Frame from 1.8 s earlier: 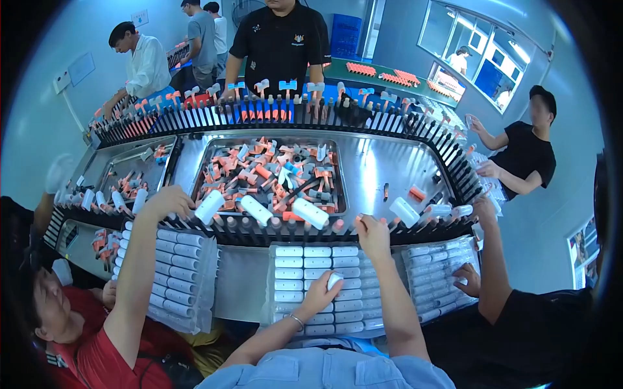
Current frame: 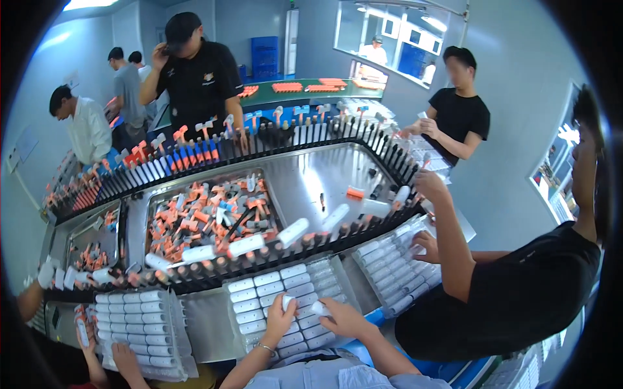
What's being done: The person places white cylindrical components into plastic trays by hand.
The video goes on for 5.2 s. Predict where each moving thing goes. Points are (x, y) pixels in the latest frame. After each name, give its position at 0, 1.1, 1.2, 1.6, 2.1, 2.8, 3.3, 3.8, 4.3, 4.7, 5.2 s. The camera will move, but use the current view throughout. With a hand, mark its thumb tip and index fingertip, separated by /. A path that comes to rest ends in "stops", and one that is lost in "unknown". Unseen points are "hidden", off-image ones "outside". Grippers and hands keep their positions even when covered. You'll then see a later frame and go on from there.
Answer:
white cylindrical component: (288, 302) (249, 329) (260, 323) (291, 311) (372, 320) (310, 310) (345, 350) (365, 362) (386, 373) (403, 380) (352, 299)
white cylindrical component: (320, 309) (281, 334) (291, 328) (325, 297) (396, 315) (393, 261) (431, 292) (470, 371) hidden hidden hidden
left hand: (293, 302)/(291, 296) (255, 327)/(251, 323) (266, 321)/(262, 318) (297, 311)/(294, 307) (376, 325)/(372, 312) (319, 313)/(316, 307) (353, 353)/(351, 348) outside outside (406, 386)/(408, 380) (359, 305)/(358, 297)
right hand: (320, 319)/(320, 302) (280, 342)/(279, 330) (289, 338)/(288, 325) (320, 305)/(322, 290) (387, 318)/(396, 307) (389, 264)/(394, 255) (425, 294)/(433, 288) (460, 374)/(476, 371) outside outside/(421, 382) (367, 291)/(376, 283)

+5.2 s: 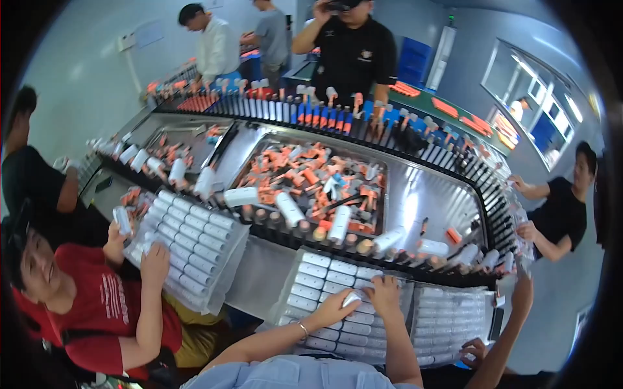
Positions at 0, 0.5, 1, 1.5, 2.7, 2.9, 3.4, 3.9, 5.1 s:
white cylindrical component: (351, 299) (324, 296) (329, 287) (318, 283) (319, 282) (313, 284) (324, 282) (330, 277) (325, 281)
white cylindrical component: hidden (342, 272) (366, 279) (363, 269) (345, 207) hidden hidden hidden hidden
left hand: (358, 304)/(357, 297) (332, 297)/(330, 292) (336, 291)/(334, 285) (324, 287)/(322, 278) (327, 285)/(325, 278) (322, 287)/(319, 279) (332, 282)/(330, 277) (338, 280)/(336, 275) (330, 279)/(329, 281)
right hand: (367, 291)/(375, 283) (345, 279)/(350, 269) (365, 281)/(363, 278) (356, 271)/(360, 263) (338, 209)/(349, 192) (329, 255)/(337, 239) (346, 281)/(343, 268) (347, 272)/(345, 261) (344, 266)/(344, 269)

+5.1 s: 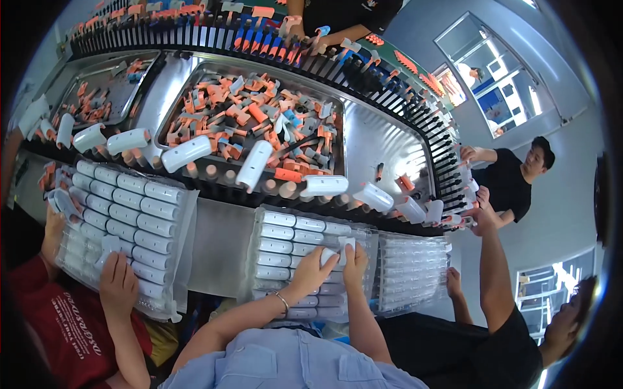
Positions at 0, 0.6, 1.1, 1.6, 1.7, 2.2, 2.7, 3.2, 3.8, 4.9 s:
white cylindrical component: (347, 247) (347, 245) (344, 243) (451, 223) (443, 211) hidden hidden hidden hidden hidden
right hand: (349, 245)/(345, 246) (346, 243)/(343, 244) (345, 241)/(343, 240) (444, 220)/(454, 220) (440, 208)/(448, 207) (404, 185)/(407, 192) (372, 204)/(385, 193) (404, 235)/(408, 231) (422, 182)/(414, 192) (323, 274)/(327, 263)

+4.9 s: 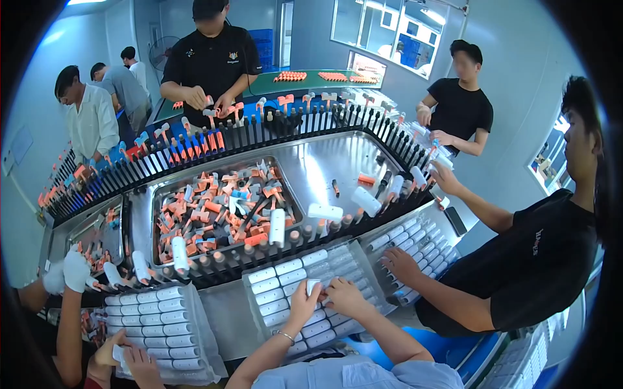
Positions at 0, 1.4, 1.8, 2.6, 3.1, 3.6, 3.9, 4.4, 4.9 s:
white cylindrical component: hidden (326, 288) (325, 288) (333, 282) (332, 280) (331, 278) (330, 277) (340, 268) (329, 275)
left hand: (320, 285)/(318, 283) (309, 287)/(308, 288) (313, 286)/(311, 286) (323, 281)/(321, 280) (329, 281)/(320, 275) (333, 282)/(323, 278) (320, 286)/(319, 283) stops
right hand: (329, 306)/(328, 295) (324, 275)/(317, 281) (323, 277)/(317, 280) (333, 270)/(329, 274) (329, 288)/(332, 265) (337, 289)/(334, 268) (329, 278)/(324, 277) (335, 270)/(334, 271) (323, 276)/(325, 280)

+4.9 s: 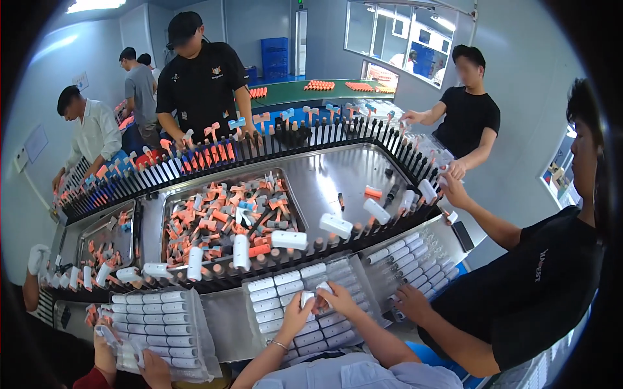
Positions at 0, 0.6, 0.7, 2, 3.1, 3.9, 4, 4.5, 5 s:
white cylindrical component: (324, 290) (328, 285) (329, 285) (329, 285) (330, 285) (371, 254) (367, 257) (391, 239) (387, 202)
right hand: (318, 290)/(320, 293) (323, 287)/(324, 289) (323, 287)/(325, 290) (325, 286)/(325, 288) (324, 287)/(326, 290) (365, 255)/(364, 249) (361, 258)/(360, 251) (382, 237)/(388, 230) (384, 200)/(394, 191)

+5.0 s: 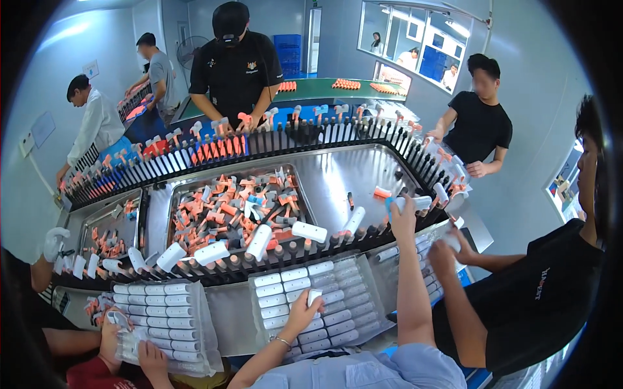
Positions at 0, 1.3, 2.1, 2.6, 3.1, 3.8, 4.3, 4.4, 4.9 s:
white cylindrical component: hidden hidden hidden (328, 294) (332, 280) (341, 272) (353, 267) (353, 267) (377, 248)
right hand: (396, 203)/(406, 195) (273, 223)/(285, 184) (334, 302)/(333, 297) (330, 300)/(330, 288) (330, 285)/(334, 274) (336, 277)/(338, 276) (346, 270)/(347, 263) (347, 269)/(348, 262) (368, 249)/(370, 240)

